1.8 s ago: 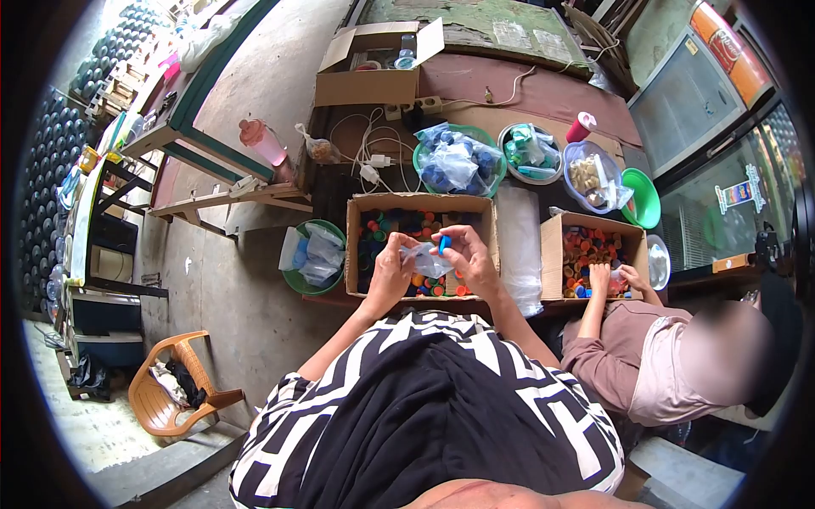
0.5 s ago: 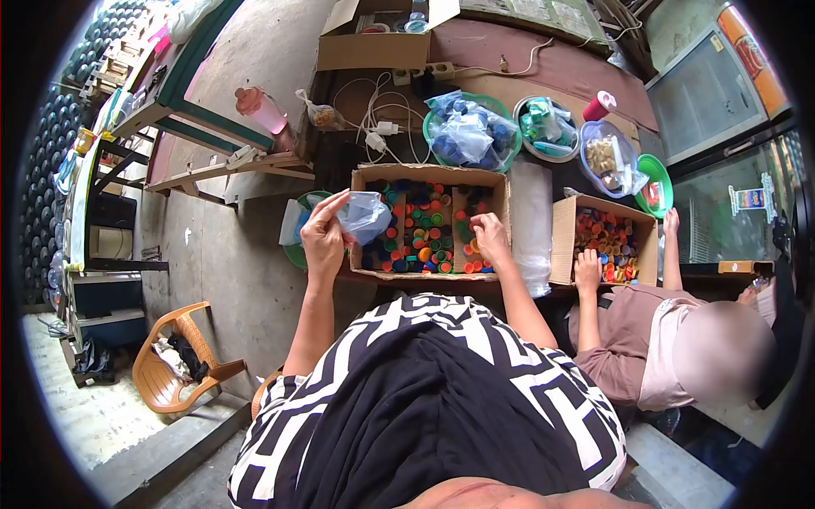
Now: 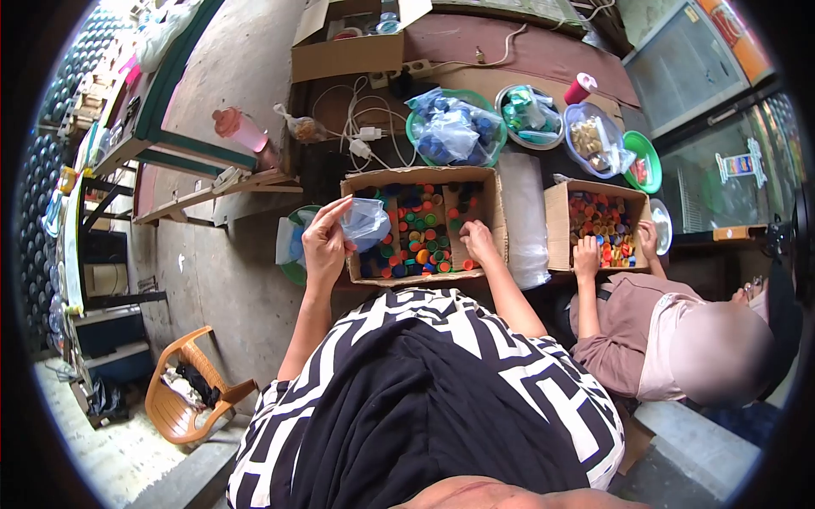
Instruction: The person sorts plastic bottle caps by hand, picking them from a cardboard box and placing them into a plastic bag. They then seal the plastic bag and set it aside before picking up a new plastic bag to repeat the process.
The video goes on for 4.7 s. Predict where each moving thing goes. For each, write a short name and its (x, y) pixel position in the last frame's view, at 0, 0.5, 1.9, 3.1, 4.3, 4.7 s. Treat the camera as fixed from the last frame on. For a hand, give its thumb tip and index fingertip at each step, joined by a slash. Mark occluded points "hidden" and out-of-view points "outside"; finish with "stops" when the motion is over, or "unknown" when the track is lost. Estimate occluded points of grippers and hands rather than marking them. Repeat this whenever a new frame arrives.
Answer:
clear plastic bag of blue caps: (364, 224) (392, 218) (369, 256) (398, 223) (413, 234) (359, 221)
left hand: (337, 219)/(351, 199) (367, 210)/(385, 194) (343, 262)/(345, 231) (377, 232)/(393, 193) (395, 246)/(407, 206) (333, 230)/(329, 190)
right hand: (463, 237)/(463, 232) (463, 236)/(466, 225) (420, 257)/(416, 253) (438, 209)/(434, 204) (427, 233)/(433, 205) (418, 235)/(415, 231)

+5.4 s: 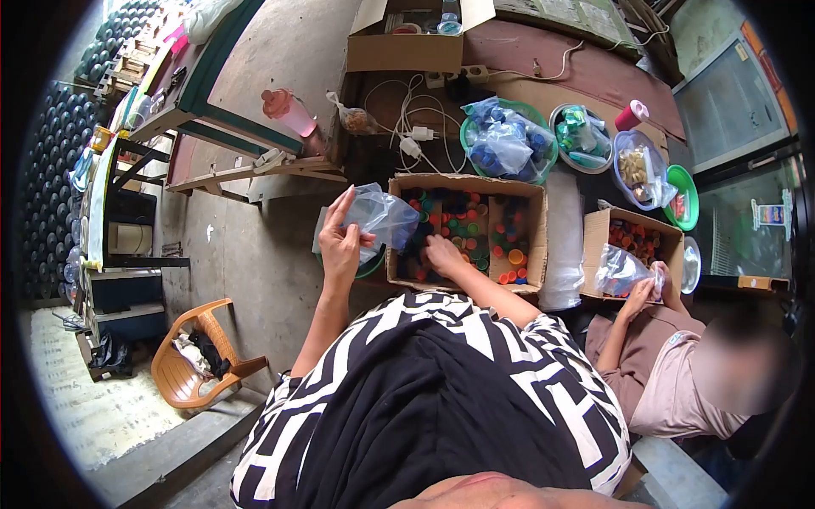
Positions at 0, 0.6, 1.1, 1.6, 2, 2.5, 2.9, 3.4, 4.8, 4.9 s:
clear plastic bag of blue caps: (385, 216) (421, 219) (382, 212) (395, 214) (467, 233) (517, 271) (522, 279) (509, 259) (453, 277) (451, 280)
left hand: (353, 223)/(354, 185) (404, 222)/(416, 184) (351, 213)/(345, 183) (371, 220)/(368, 185) (447, 240)/(472, 203) (515, 267)/(502, 205) (512, 295)/(514, 249) (466, 247)/(478, 234) (420, 238)/(429, 241) (417, 237)/(427, 240)
right hand: (429, 256)/(426, 254) (433, 211)/(429, 203) (427, 259)/(423, 258) (439, 252)/(436, 245) (475, 251)/(479, 239) (521, 270)/(526, 264) (545, 291)/(554, 286) (567, 258)/(570, 248) (524, 298)/(506, 294) (522, 300)/(503, 292)

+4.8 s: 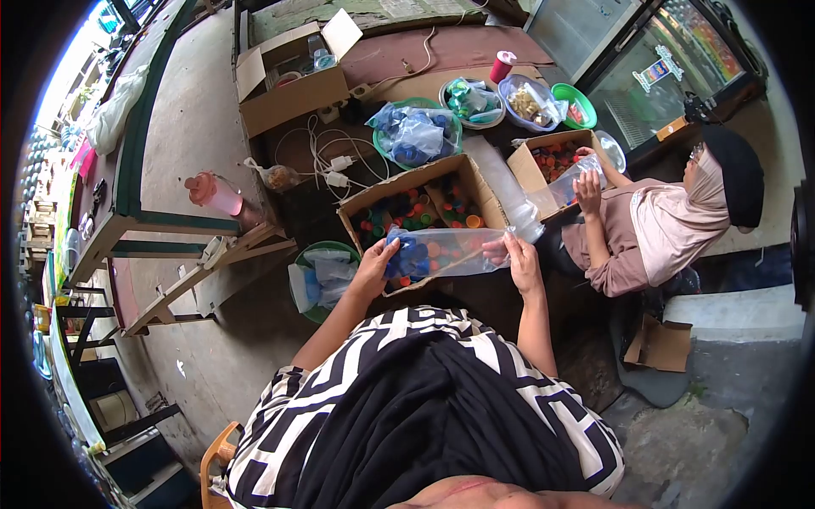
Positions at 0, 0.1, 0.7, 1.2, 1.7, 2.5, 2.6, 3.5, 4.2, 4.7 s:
clear plastic bag of blue caps: (443, 252) (442, 255) (431, 250) (428, 238) (455, 213) (482, 185) stops
left hand: (396, 237)/(404, 237) (393, 238)/(402, 238) (391, 256)/(394, 239) (400, 253)/(391, 228) (418, 222)/(420, 209) (461, 203)/(451, 188) (464, 207)/(454, 190) (464, 211)/(452, 192) (459, 210)/(452, 190) (451, 201)/(446, 185)
right hand: (509, 230)/(492, 239) (510, 231)/(489, 238) (475, 241)/(473, 221) (470, 233)/(460, 215) (498, 199)/(489, 179) (518, 166)/(506, 150) (518, 167)/(507, 152) (512, 161)/(499, 149) unknown

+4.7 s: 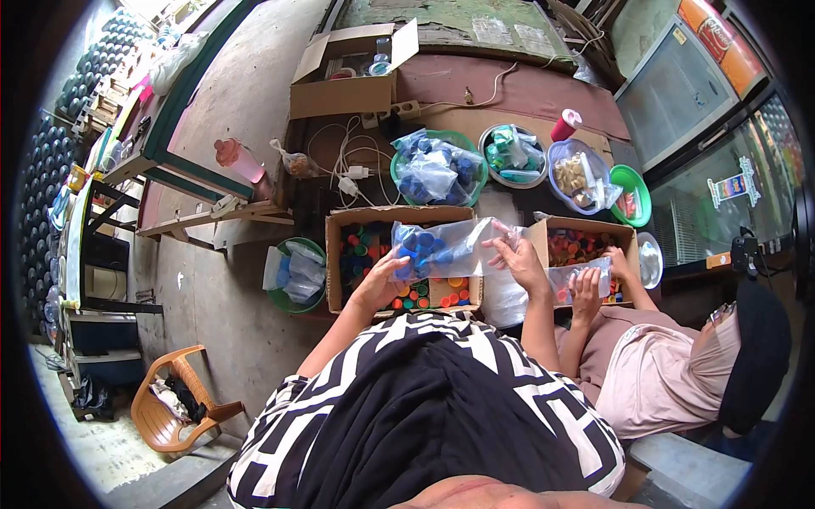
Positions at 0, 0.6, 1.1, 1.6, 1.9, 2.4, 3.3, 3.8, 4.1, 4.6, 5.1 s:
left hand: (407, 256)/(416, 237) (404, 247)/(415, 233) (401, 248)/(414, 237) (399, 248)/(410, 239) (404, 252)/(414, 240) (405, 252)/(411, 243) (393, 251)/(409, 253) (397, 252)/(411, 254) (403, 257)/(413, 255) (408, 257)/(414, 251) (408, 256)/(415, 248)

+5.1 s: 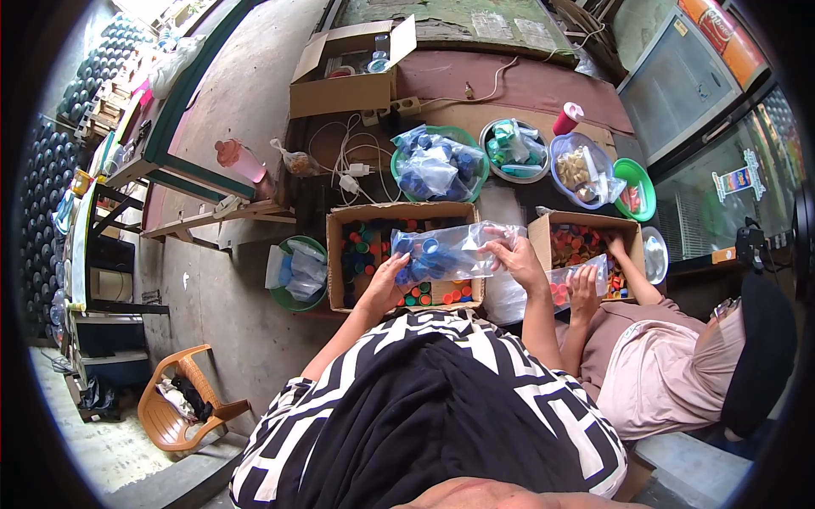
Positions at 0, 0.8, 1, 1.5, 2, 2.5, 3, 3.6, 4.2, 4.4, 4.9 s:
clear plastic bag of blue caps: (450, 252) (449, 255) (448, 255) (449, 254) (450, 251) (450, 250) (451, 251) (450, 253) (449, 254) (449, 257) (439, 270)
left hand: (407, 253)/(415, 245) (398, 256)/(414, 250) (399, 254)/(415, 251) (401, 253)/(415, 251) (404, 261)/(415, 248) (412, 267)/(417, 248) (410, 270)/(418, 249) (409, 271)/(417, 250) (407, 274)/(416, 253) (400, 274)/(414, 254) (399, 276)/(386, 255)
right hand: (489, 240)/(485, 230) (488, 241)/(484, 232) (488, 240)/(484, 231) (488, 239)/(484, 230) (487, 236)/(484, 227) (487, 235)/(483, 224) (485, 235)/(482, 227) (485, 238)/(481, 228) (485, 240)/(481, 231) (485, 241)/(481, 232) (460, 256)/(459, 239)

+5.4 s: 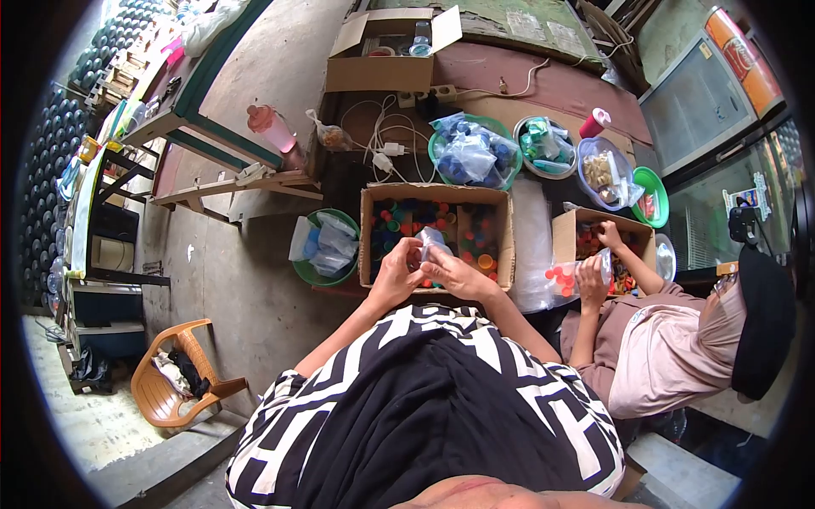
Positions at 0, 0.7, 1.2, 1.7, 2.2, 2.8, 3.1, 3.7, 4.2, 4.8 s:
clear plastic bag of blue caps: (430, 248) (354, 242) (347, 241) (355, 234) (336, 247) (364, 248) (364, 243) (341, 251) (349, 249) (348, 252)
blue bottle cap: hidden hidden hidden hidden hidden (403, 230) (354, 242) hidden hidden hidden
left hand: (430, 264)/(422, 241) (340, 239)/(330, 235) (334, 242)/(345, 214) (335, 235)/(354, 208) (313, 255)/(329, 228) (345, 245)/(366, 220) (342, 242)/(361, 216) (320, 258)/(335, 231) (332, 250)/(350, 225) (326, 252)/(345, 229)
right hand: (425, 264)/(421, 245) (420, 219)/(415, 214) (394, 219)/(398, 211) (372, 225)/(370, 215) (393, 237)/(390, 231) (403, 231)/(411, 219) (391, 230)/(394, 214) (426, 220)/(431, 212) (434, 232)/(444, 226) (432, 215)/(434, 211)

